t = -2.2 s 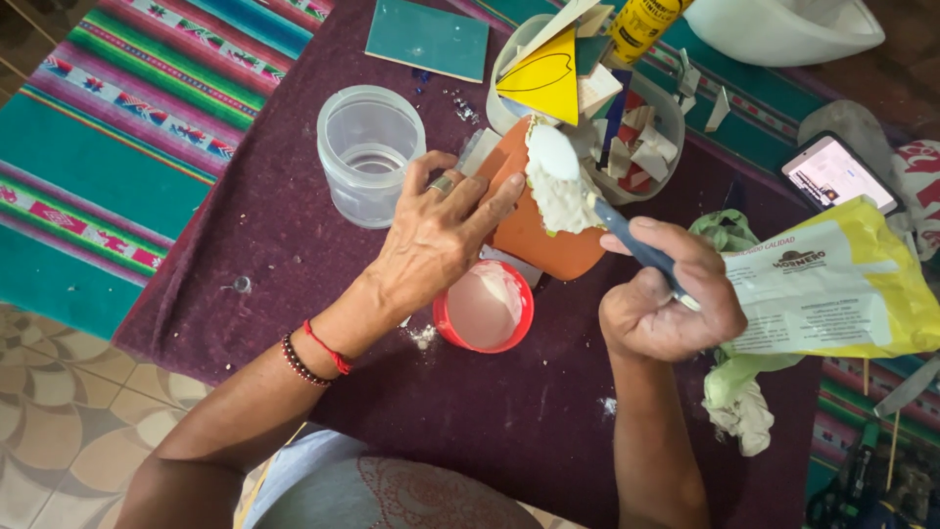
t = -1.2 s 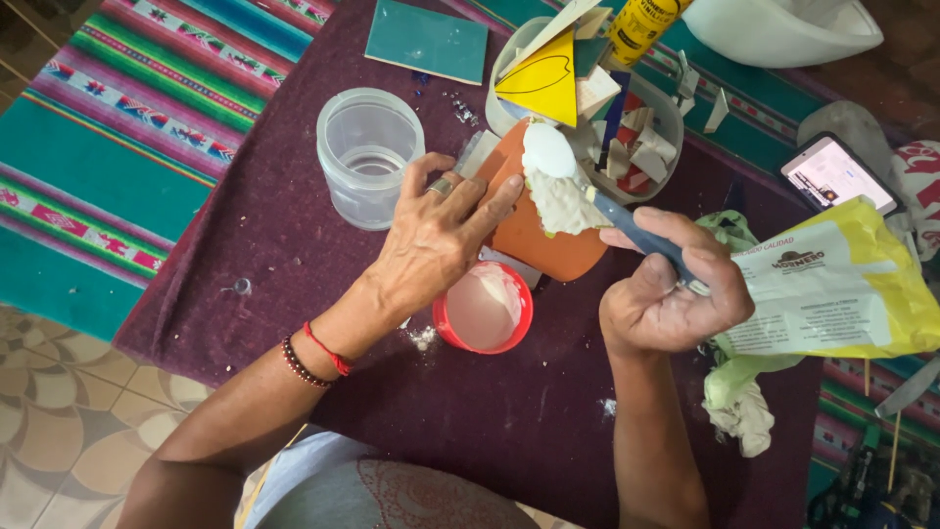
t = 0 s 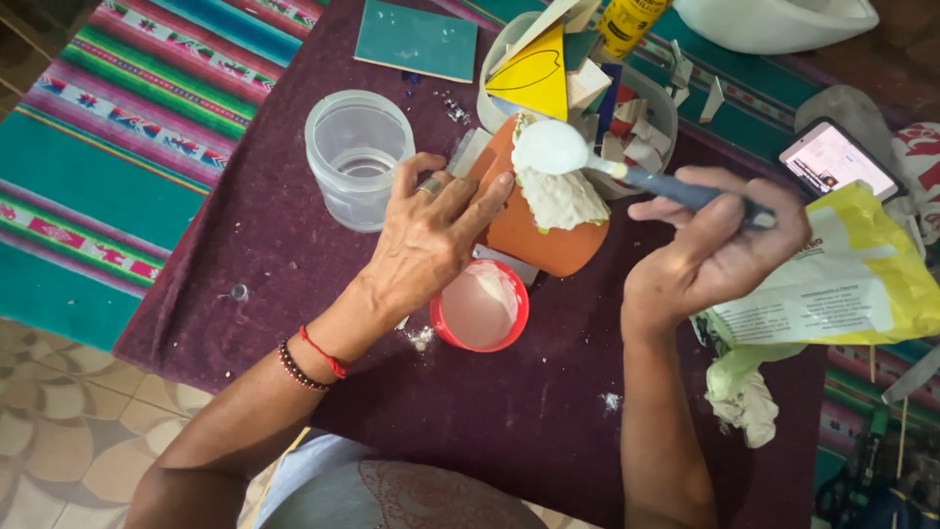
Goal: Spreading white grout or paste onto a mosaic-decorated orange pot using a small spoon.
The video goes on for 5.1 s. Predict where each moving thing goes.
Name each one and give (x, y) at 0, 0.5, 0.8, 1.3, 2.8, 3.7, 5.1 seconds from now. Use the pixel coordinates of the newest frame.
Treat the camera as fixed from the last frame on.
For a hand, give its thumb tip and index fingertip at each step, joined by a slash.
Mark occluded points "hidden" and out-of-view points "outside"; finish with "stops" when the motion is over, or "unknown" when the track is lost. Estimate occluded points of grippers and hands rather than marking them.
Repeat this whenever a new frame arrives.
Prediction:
spoon with blue handle: (640, 179) (670, 177) (666, 175) (648, 178) (655, 186) (657, 187) (673, 186)
right hand: (742, 201)/(743, 189) (792, 187)/(784, 163) (780, 181)/(778, 159) (757, 177)/(757, 159) (767, 184)/(766, 159) (775, 180)/(772, 151) (794, 181)/(790, 150)

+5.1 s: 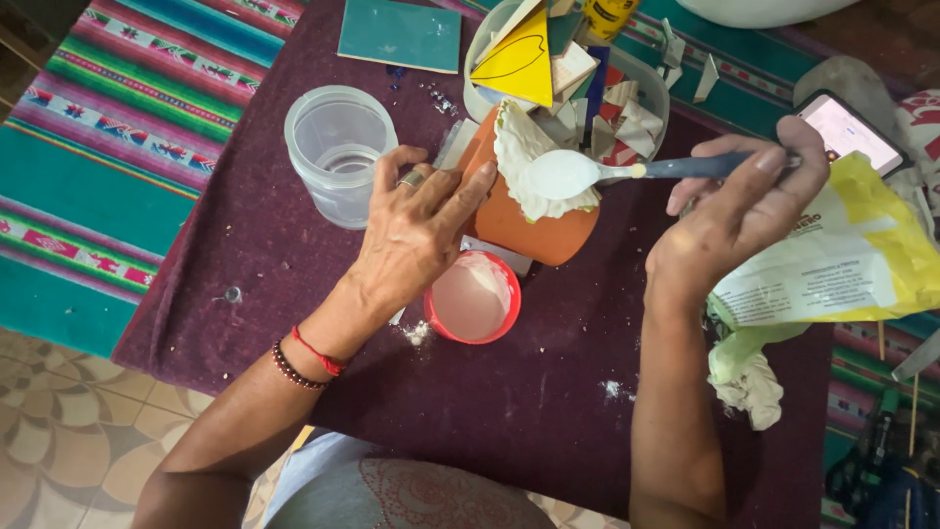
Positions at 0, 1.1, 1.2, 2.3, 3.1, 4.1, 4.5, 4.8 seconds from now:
orange mosaic pot: (527, 187) (530, 186) (530, 187) (530, 196) (508, 201) (527, 169) (506, 174) (512, 192)
spoon with blue handle: (658, 169) (663, 168) (663, 170) (651, 150) (615, 156) (530, 275) (526, 284) (523, 298)
left hand: (468, 183)/(489, 163) (463, 192)/(488, 166) (471, 190)/(488, 168) (480, 204)/(507, 171) (448, 172)/(472, 138) (454, 162)/(475, 147) (428, 183)/(444, 156) (436, 205)/(451, 180)
right hand: (780, 157)/(776, 125) (781, 153)/(776, 128) (784, 154)/(777, 128) (747, 149)/(767, 131) (705, 150)/(727, 135) (566, 262)/(574, 246) (567, 275)/(566, 264) (570, 292)/(562, 274)

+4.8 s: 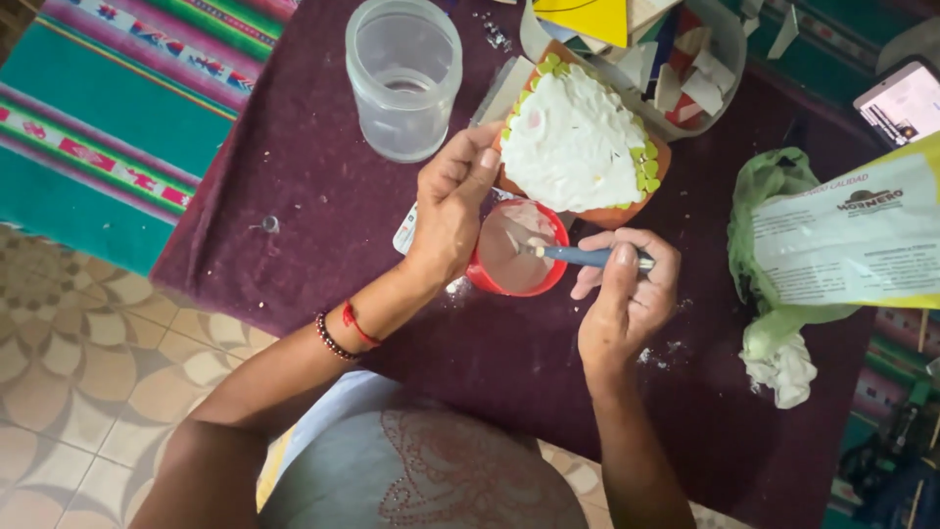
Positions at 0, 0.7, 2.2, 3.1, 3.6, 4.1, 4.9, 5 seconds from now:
spoon with blue handle: (576, 256) (583, 262) (596, 252) (699, 131) (698, 88) (689, 89) stops
left hand: (494, 147)/(513, 122) (498, 151)/(518, 121) (507, 138)/(532, 112) (494, 155)/(514, 134) (490, 143)/(506, 122) stops
right hand: (630, 253)/(621, 234) (663, 271)/(655, 250) (695, 249)/(677, 241) (828, 143)/(791, 143) (836, 110)/(806, 106) (813, 116)/(793, 108) (802, 127)/(796, 111) (800, 127)/(794, 110)

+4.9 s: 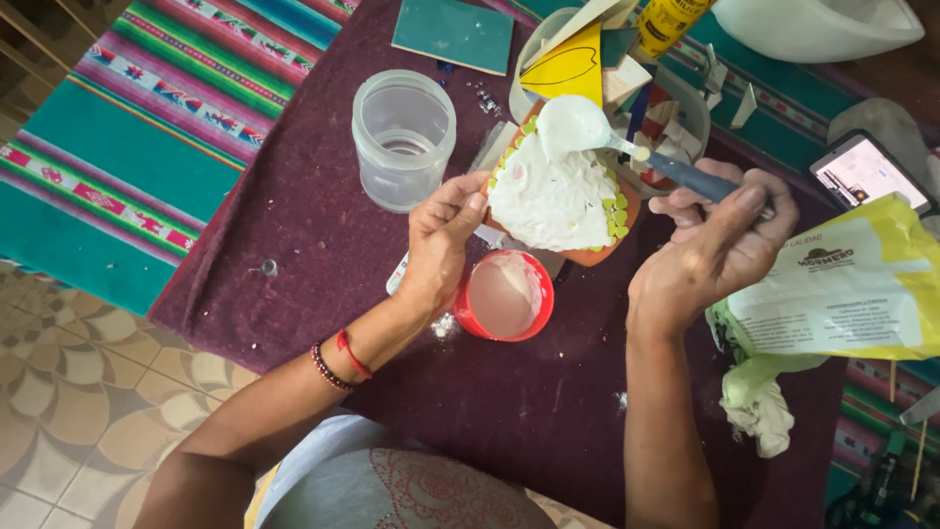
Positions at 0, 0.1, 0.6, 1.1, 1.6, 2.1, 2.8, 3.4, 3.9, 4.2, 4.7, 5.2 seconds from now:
spoon with blue handle: (652, 159) (652, 159) (661, 160) (647, 159) (653, 161) (693, 176) (674, 157) (697, 178) (654, 151) (643, 150) (633, 155) (669, 175)
right hand: (753, 194)/(748, 180) (751, 194)/(746, 179) (765, 191)/(756, 176) (746, 192)/(737, 180) (755, 190)/(749, 175) (814, 202)/(805, 176) (778, 190)/(768, 173) (819, 203)/(814, 176) (756, 177)/(743, 164) (743, 181)/(729, 169) (736, 187)/(722, 174) (787, 193)/(780, 171)

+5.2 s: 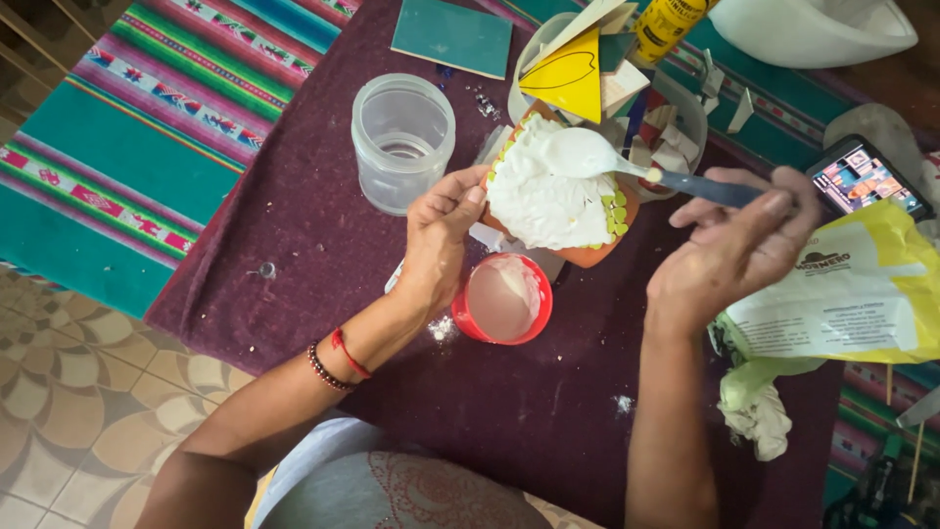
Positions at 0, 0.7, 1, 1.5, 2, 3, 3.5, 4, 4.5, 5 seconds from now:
orange mosaic pot: (558, 185) (562, 185) (562, 184) (559, 186) (576, 191) (565, 194) (566, 195) (566, 194) (573, 196) (571, 187)
spoon with blue handle: (667, 179) (671, 188) (704, 191) (668, 150) (699, 164) (688, 175) (702, 185) (713, 184) (691, 190) (724, 189)
left hand: (485, 189)/(502, 176) (486, 189)/(504, 172) (485, 190)/(502, 173) (480, 189)/(498, 171) (506, 165)/(530, 151) (492, 178)/(510, 168) (490, 180)/(508, 170) (490, 180)/(505, 166) (496, 180)/(515, 165) (495, 174)/(513, 156)
right hand: (784, 198)/(777, 176) (793, 203)/(783, 181) (835, 206)/(825, 178) (771, 174)/(760, 159) (817, 179)/(804, 160) (804, 176)/(785, 165) (834, 186)/(813, 172) (841, 188)/(827, 178) (800, 183)/(794, 174) (851, 186)/(843, 176)

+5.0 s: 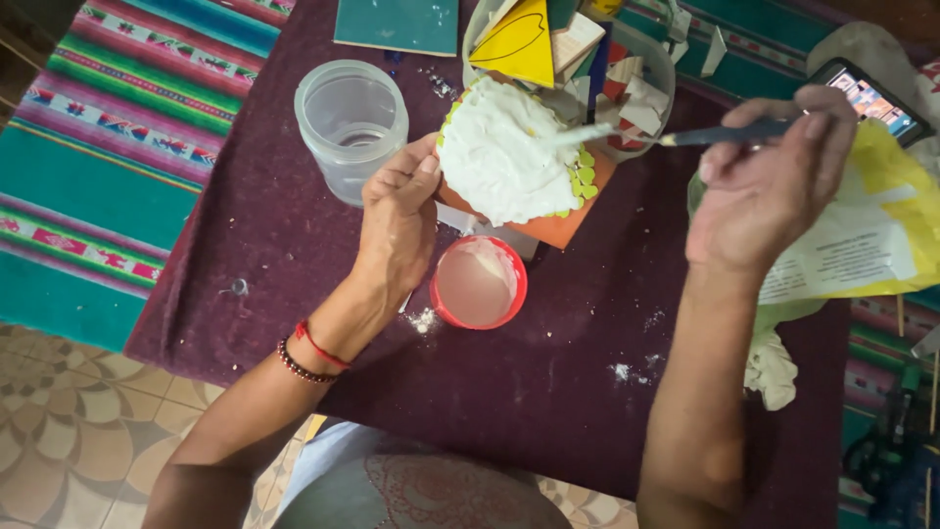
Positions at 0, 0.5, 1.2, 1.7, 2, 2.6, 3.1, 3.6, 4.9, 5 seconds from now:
spoon with blue handle: (679, 138) (691, 131) (698, 135) (667, 164) (718, 154) (739, 178) (734, 181) (741, 186) (735, 207) (733, 201)
right hand: (808, 115)/(799, 105) (831, 110)/(808, 111) (834, 131)/(820, 112) (800, 159)/(788, 139) (865, 158)/(846, 141) (896, 204)/(887, 165) (897, 203)/(891, 159) (906, 200)/(881, 166) (881, 267)/outside (877, 245)/(876, 201)

